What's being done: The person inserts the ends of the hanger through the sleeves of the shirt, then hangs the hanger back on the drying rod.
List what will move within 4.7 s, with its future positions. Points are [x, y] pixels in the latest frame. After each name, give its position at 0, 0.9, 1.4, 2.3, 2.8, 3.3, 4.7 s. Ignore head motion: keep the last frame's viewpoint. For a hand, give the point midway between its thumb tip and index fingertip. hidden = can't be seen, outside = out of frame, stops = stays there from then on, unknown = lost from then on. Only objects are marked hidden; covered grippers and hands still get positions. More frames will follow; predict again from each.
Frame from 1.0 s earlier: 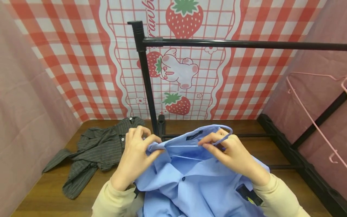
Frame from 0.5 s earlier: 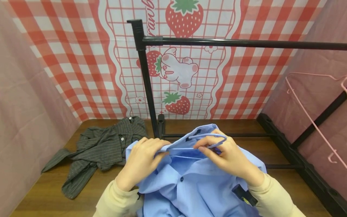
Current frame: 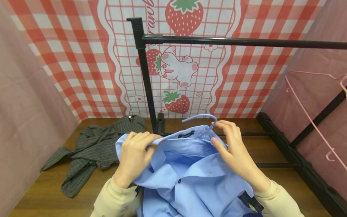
light blue shirt: [192, 184] [189, 181] [187, 181] [189, 183] [189, 184] [198, 184] [222, 163]
light blue hanger: [206, 135] [181, 119] [188, 122] [188, 132] [179, 132] [195, 122] [268, 87]
left hand: [163, 139] [153, 132] [155, 131] [169, 137] [166, 136] [160, 140] [126, 144]
right hand: [215, 132] [224, 137] [219, 138] [210, 142] [215, 143] [233, 135] [305, 109]

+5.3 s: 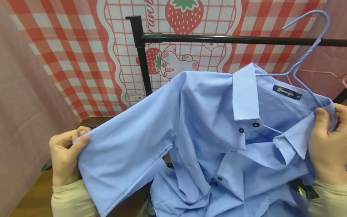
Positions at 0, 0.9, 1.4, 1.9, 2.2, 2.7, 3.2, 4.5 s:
light blue shirt: [217, 154] [240, 159] [241, 160] [241, 157] [247, 154] [249, 142] [240, 143] [234, 146]
light blue hanger: [292, 72] [277, 80] [261, 86] [261, 81] [270, 69] [278, 48] [251, 63] [238, 76]
left hand: [87, 142] [182, 160] [190, 179] [188, 161] [199, 149] [204, 124] [203, 127] [207, 165]
right hand: [322, 105] [319, 110] [303, 113] [305, 108] [316, 99] [320, 83] [290, 89] [270, 103]

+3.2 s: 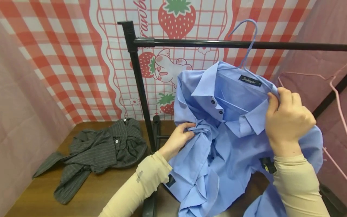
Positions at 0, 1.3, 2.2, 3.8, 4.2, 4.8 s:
light blue shirt: [233, 145] [228, 148] [228, 146] [224, 134] [221, 133] [220, 130]
light blue hanger: [242, 66] [230, 79] stops
left hand: [198, 129] [202, 168] [198, 165] [197, 144] [199, 144] [200, 155]
right hand: [279, 91] [260, 105] [261, 185] unknown

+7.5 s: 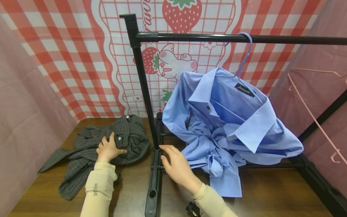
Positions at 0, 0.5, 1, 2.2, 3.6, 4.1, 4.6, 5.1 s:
dark gray pinstriped shirt: [104, 148] [109, 148] [108, 148] [127, 163] [164, 168] [169, 172] [168, 175] [165, 177]
left hand: [122, 141] [114, 141] [110, 138] [128, 140] [127, 145] [119, 134] [154, 154] [175, 145]
right hand: [164, 150] [154, 151] [152, 153] [148, 147] [202, 141] [219, 142] [212, 146] [193, 155]

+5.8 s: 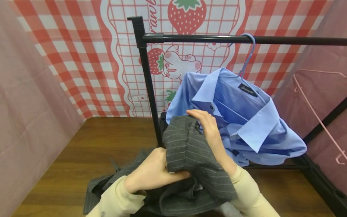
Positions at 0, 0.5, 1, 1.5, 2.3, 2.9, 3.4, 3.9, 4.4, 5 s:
dark gray pinstriped shirt: [182, 172] [163, 149] [168, 146] [166, 152] [188, 156] [190, 173] [188, 188] [185, 185] [180, 182] [177, 180]
left hand: [192, 165] [169, 126] [177, 131] [152, 125] [158, 161] [166, 189] [169, 170] [167, 167] [157, 146] [151, 141]
right hand: [192, 118] [192, 164] [185, 153] [215, 127] [251, 76] [224, 115] [219, 123] [215, 124] [210, 129] [208, 150]

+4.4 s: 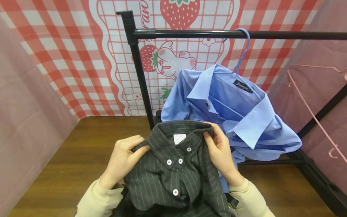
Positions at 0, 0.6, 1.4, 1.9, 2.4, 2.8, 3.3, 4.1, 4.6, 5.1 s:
dark gray pinstriped shirt: [176, 181] [173, 178] [175, 180] [180, 185] [179, 180] [185, 183] [182, 187] [180, 185] [177, 179] [177, 179]
left hand: [152, 146] [146, 140] [138, 140] unknown
right hand: [205, 127] [204, 148] [232, 164] [265, 145] [281, 133] [240, 156] [225, 174] [210, 152] [201, 135] [199, 137]

